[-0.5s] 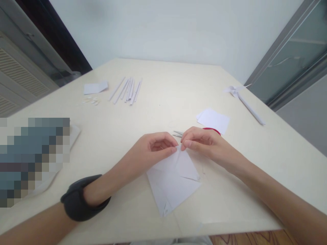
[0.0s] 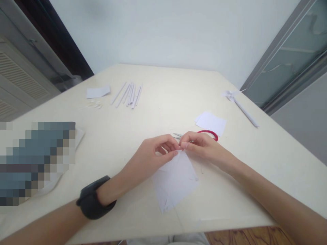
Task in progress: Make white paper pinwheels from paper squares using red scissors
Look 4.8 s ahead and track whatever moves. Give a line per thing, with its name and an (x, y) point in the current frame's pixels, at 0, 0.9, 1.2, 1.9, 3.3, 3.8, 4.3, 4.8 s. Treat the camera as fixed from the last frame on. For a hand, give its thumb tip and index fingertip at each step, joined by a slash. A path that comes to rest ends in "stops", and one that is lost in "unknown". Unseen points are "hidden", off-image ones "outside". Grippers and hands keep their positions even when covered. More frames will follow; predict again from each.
white paper square with diagonal slits: (174, 178) (175, 179) (177, 175) (180, 177) (180, 179) (180, 180) (179, 182) (181, 179)
right hand: (183, 146)/(182, 151) (182, 153)/(181, 153) (182, 149)/(181, 152) (182, 148)/(182, 152) (182, 151)/(183, 154) (181, 151)/(181, 155) (181, 148)/(181, 154) (181, 151)/(181, 154)

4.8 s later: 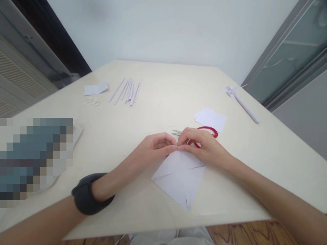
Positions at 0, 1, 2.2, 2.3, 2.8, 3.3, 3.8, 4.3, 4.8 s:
white paper square with diagonal slits: (180, 175) (171, 174) (173, 181) (171, 182) (171, 175) (175, 174) (171, 181) stops
right hand: (179, 147)/(180, 149) (178, 150)/(180, 151) (176, 151)/(184, 156) (177, 152)/(185, 157) (179, 147)/(180, 151) (183, 145)/(181, 152) (183, 149)/(178, 155) (179, 150)/(181, 152) (180, 151)/(181, 154)

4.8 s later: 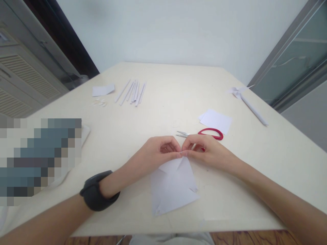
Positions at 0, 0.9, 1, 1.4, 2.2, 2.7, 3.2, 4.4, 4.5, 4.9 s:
white paper square with diagonal slits: (173, 184) (171, 185) (171, 184) (172, 181) (173, 184) (174, 181) (174, 181) (176, 190) (176, 192) (174, 190)

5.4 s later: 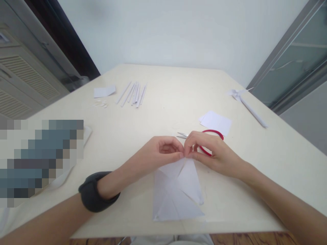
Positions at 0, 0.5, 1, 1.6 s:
white paper square with diagonal slits: (176, 189) (175, 185) (175, 180) (179, 180)

